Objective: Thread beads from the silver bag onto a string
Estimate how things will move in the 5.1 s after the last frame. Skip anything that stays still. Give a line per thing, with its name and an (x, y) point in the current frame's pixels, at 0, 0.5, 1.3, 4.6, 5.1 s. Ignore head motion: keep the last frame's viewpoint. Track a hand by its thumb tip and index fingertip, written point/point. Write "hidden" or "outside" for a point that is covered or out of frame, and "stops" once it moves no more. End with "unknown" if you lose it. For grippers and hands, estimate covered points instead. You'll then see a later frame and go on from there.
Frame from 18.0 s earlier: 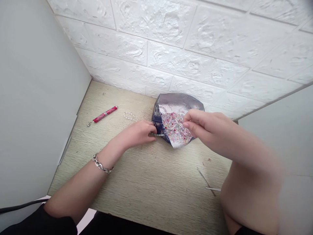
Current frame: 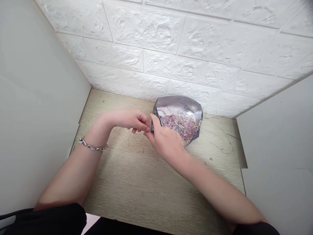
string of clear and turquoise beads: hidden (157, 145) (175, 159) stops
left hand: (149, 130)/(146, 135) (142, 128)/(140, 130) (136, 126)/(134, 128) unknown
right hand: (147, 132)/(152, 121) (158, 128)/(161, 134) (190, 130)/(197, 144) (169, 143)/(175, 153) (178, 124)/(183, 135)

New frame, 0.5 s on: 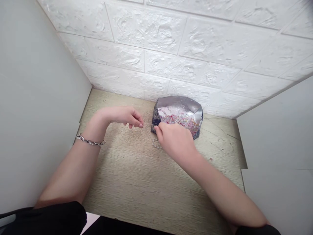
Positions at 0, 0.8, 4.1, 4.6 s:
string of clear and turquoise beads: (157, 145) (175, 159) stops
left hand: (142, 128)/(140, 130) (136, 126)/(135, 127) unknown
right hand: (158, 128)/(162, 134) (191, 130)/(197, 144) (170, 142)/(175, 153) (179, 123)/(184, 135)

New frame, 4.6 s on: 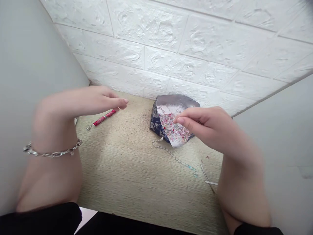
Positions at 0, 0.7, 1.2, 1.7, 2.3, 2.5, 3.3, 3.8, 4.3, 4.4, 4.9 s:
string of clear and turquoise beads: (172, 155) (174, 158) (172, 154) (174, 156) (171, 154) (167, 152) (158, 135) (160, 132) (167, 132) (166, 131) (169, 138)
right hand: (178, 120)/(182, 132) (177, 116)/(171, 123) (187, 114)/(177, 119) (198, 93)/(189, 78) (240, 80)/(241, 74) (245, 86)/(247, 77) (180, 112)/(183, 113) (164, 115)/(167, 128) (207, 90)/(198, 103) (211, 90)/(202, 103) (216, 91)/(203, 105)

